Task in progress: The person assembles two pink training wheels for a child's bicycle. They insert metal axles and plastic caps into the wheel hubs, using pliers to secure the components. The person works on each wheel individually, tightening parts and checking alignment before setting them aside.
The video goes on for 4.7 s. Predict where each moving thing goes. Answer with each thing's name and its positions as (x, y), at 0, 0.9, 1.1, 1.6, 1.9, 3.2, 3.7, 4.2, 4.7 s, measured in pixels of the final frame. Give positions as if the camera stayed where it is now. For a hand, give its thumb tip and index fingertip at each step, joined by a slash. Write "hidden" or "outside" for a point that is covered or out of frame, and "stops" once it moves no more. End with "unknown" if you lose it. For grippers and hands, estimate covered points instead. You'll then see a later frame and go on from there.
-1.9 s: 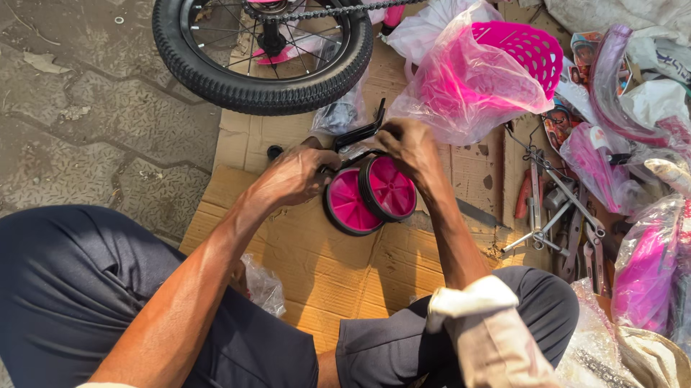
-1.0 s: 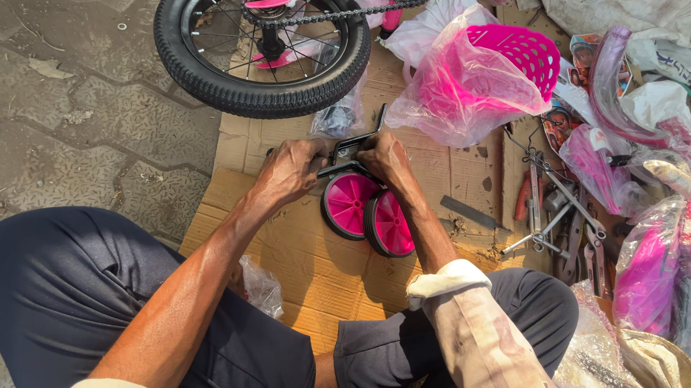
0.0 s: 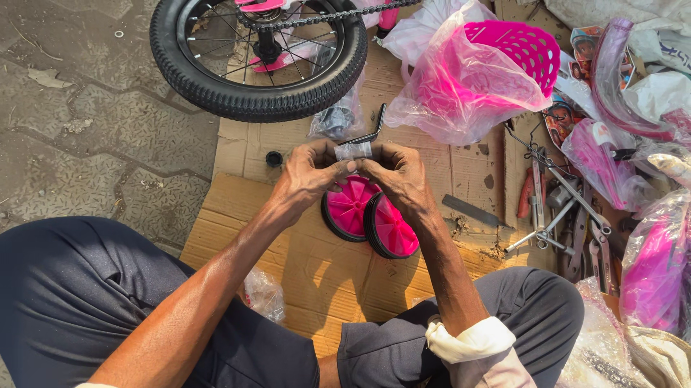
pink training wheel with black tyre: (393, 225) (393, 225) (393, 225) (393, 225) (393, 225) (393, 225) (461, 174) (410, 172) (391, 166)
black bent metal axle bracket: (346, 178) (346, 178) (346, 178) hidden hidden (355, 167) (359, 104) (344, 115) (343, 125)
small clear plastic packet: (352, 152) (342, 183) (289, 224) stops
small silver metal fittings: hidden (338, 123) (353, 141) (362, 158) (363, 155) hidden hidden hidden hidden
left hand: (353, 163)/(348, 164) (333, 130)/(339, 124) (345, 151)/(346, 145) (349, 160)/(350, 159) (351, 164)/(351, 159) (318, 181)/(318, 171) (331, 130)/(333, 116) (369, 161)/(362, 159) (366, 157)/(352, 152)
right hand: (361, 163)/(357, 157) (344, 202)/(337, 192) (361, 160)/(352, 157) (373, 150)/(365, 151) (373, 153)/(365, 150) (392, 244)/(403, 173) (477, 224)/(462, 149) (420, 224)/(422, 146) (369, 224)/(417, 125)

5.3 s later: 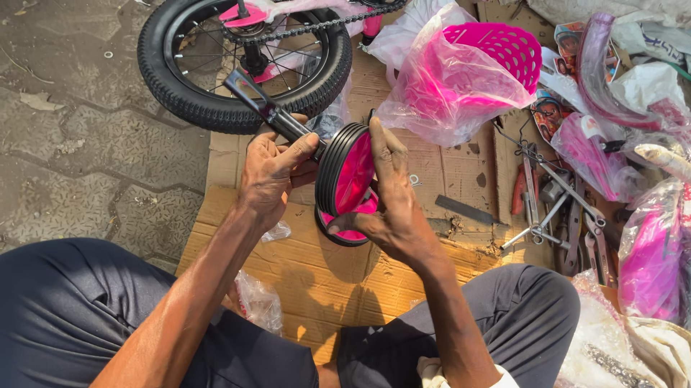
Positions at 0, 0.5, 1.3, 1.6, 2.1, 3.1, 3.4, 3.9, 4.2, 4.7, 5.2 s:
pink training wheel with black tyre: (347, 169) (346, 170) (324, 144) (323, 138) (326, 143) (335, 157) (333, 161) (339, 154) (344, 161) (331, 161) (326, 158)
black bent metal axle bracket: (275, 114) (290, 114) (254, 106) (245, 101) (255, 109) (272, 110) (275, 112) (279, 114) (283, 119) (270, 112) (276, 111)
small silver washer: (413, 179) (413, 179) (413, 179) (413, 179) (391, 173) (347, 162) (347, 164) (345, 163) (344, 162) (342, 160) (339, 156)
left hand: (308, 140)/(304, 127) (326, 139)/(327, 136) (298, 119)/(294, 129) (285, 114)/(282, 125) (296, 118)/(285, 135) (311, 132)/(305, 137) (314, 133)/(305, 141) (317, 135)/(314, 135) (322, 141)/(325, 137) (307, 132)/(303, 143) (300, 130)/(304, 143)
right hand: (330, 230)/(376, 118) (348, 196)/(362, 148) (404, 158)/(400, 156) (438, 176)/(431, 167) (421, 181)/(418, 178) (348, 174)/(352, 168) (346, 175)/(351, 159) (353, 168)/(357, 166) (375, 164)/(369, 165) (348, 170)/(348, 159) (354, 171)/(355, 143)

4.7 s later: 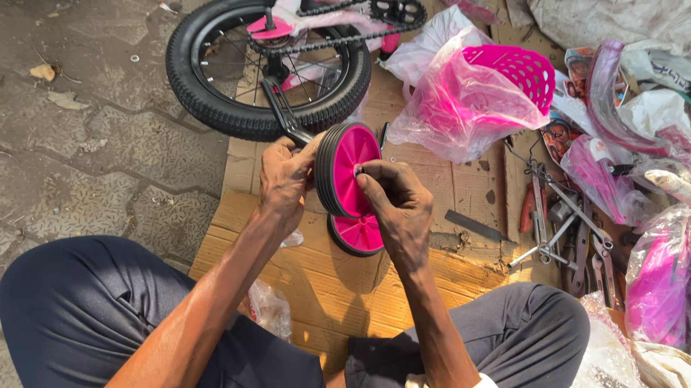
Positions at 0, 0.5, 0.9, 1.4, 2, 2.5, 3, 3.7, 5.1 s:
pink training wheel with black tyre: (349, 170) (345, 166) (377, 159) (382, 166) (379, 169) (356, 150) (335, 132) (338, 138) (336, 141)
black bent metal axle bracket: (286, 119) (293, 118) (291, 133) (295, 165) hidden hidden hidden (282, 125) hidden
small silver washer: (358, 169) (357, 165) (383, 164) (389, 168) (379, 172) (358, 161) (338, 141) (343, 144) (342, 147)
left hand: (321, 140)/(316, 151) (315, 137)/(318, 151) (326, 151)/(333, 151) (331, 168)/(342, 172) (337, 155)/(327, 133) (354, 173)/(353, 145) (341, 148)/(335, 124) (338, 146)/(334, 117) (344, 157)/(334, 122)
right hand: (361, 179)/(362, 168) (368, 181)/(371, 153) (387, 174)/(390, 159) (396, 171)/(388, 156) (379, 179)/(405, 141) (371, 165)/(378, 118) (444, 184)/(435, 181) (422, 171)/(416, 167) (348, 139)/(348, 128)

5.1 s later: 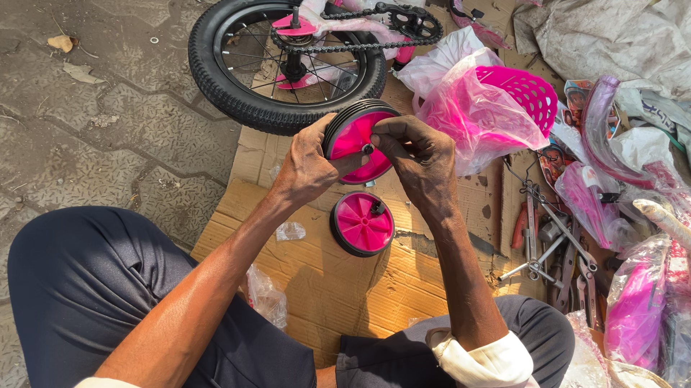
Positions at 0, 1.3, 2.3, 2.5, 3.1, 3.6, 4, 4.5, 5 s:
pink training wheel with black tyre: (363, 142) (356, 135) (330, 126) (338, 140) (336, 138) (338, 143) stops
red-handled pliers: (525, 220) (525, 220) (524, 214) (527, 216) (496, 203) (378, 230) (370, 226) stops
small silver washer: (368, 149) hidden (333, 129) (341, 146) (338, 145) (340, 151) hidden hidden hidden
three-way metal socket wrench: (534, 265) (534, 265) (514, 264) (510, 264) (506, 261) (501, 258) stops
left hand: (370, 159)/(362, 124) (358, 141)/(360, 130) (330, 122)/(330, 104) (343, 139)/(339, 117) (339, 140)/(335, 119) (343, 144)/(342, 126) stops
right hand: (375, 141)/(375, 131) (376, 156)/(366, 137) (510, 210)/(517, 215) (514, 198)/(520, 207) (505, 210)/(486, 200) (381, 246)/(360, 250) (380, 237)/(359, 243) (384, 230)/(363, 219) (386, 232)/(366, 236)

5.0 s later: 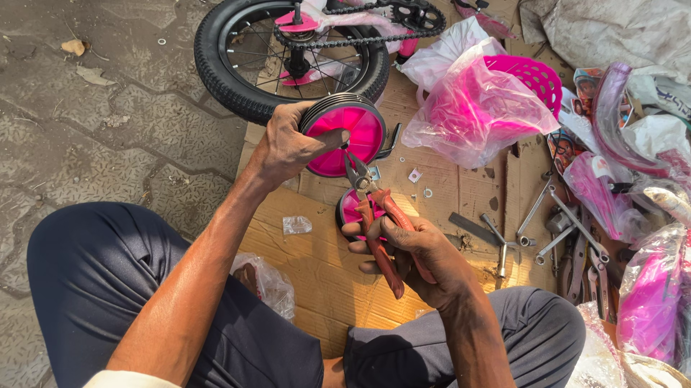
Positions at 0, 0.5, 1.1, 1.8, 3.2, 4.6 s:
red-handled pliers: (375, 209) (376, 207) (395, 204) (388, 203) (401, 174) (378, 214)
right hand: (391, 221)/(372, 226) (389, 218)/(369, 212) (395, 217)/(393, 229) (405, 214)/(384, 216) (416, 195)/(422, 177) (399, 217)/(369, 213)

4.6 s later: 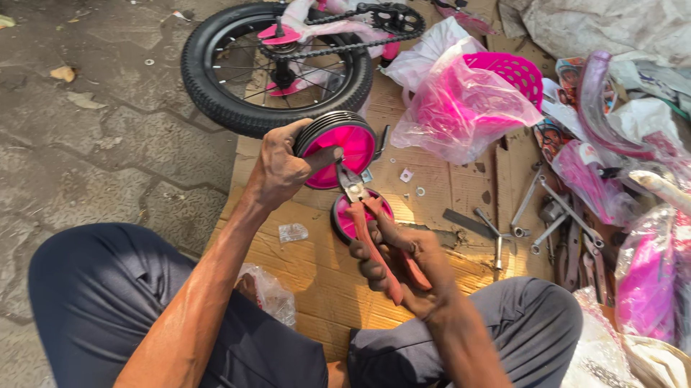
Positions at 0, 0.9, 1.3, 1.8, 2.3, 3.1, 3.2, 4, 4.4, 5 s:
pink training wheel with black tyre: (335, 151) (322, 186) (314, 177) (315, 183) (318, 188) (310, 173) (317, 179) (320, 187) (315, 161) (285, 133)
black bent metal axle bracket: hidden (338, 115) (317, 104) (329, 100) (338, 107) (315, 89) (322, 97) (330, 109) (303, 81) (251, 57)
red-handled pliers: (366, 218) (383, 241) (362, 251) (357, 254) (356, 255) (352, 242) (352, 243) (352, 244) (352, 220) (334, 252)
small silver washer: hidden (329, 195) (321, 183) (321, 190) (323, 195) (317, 179) (323, 186) (323, 173) (322, 166) (291, 134)
left hand: (340, 153)/(335, 135) (322, 153)/(344, 153) (315, 135)/(329, 146) (332, 133)/(334, 145) (339, 140)/(334, 156) (323, 120)/(328, 135) (331, 131)/(331, 148) (337, 140)/(329, 155) (316, 108)/(323, 129) (248, 90)/(285, 86)
right hand: (388, 219)/(359, 217) (391, 260)/(393, 270) (369, 272)/(353, 273) (383, 258)/(356, 252) (394, 261)/(353, 246) (361, 270)/(343, 266) (364, 269)/(347, 271) (360, 264)/(351, 268) (346, 257)/(355, 229) (335, 269)/(347, 245)

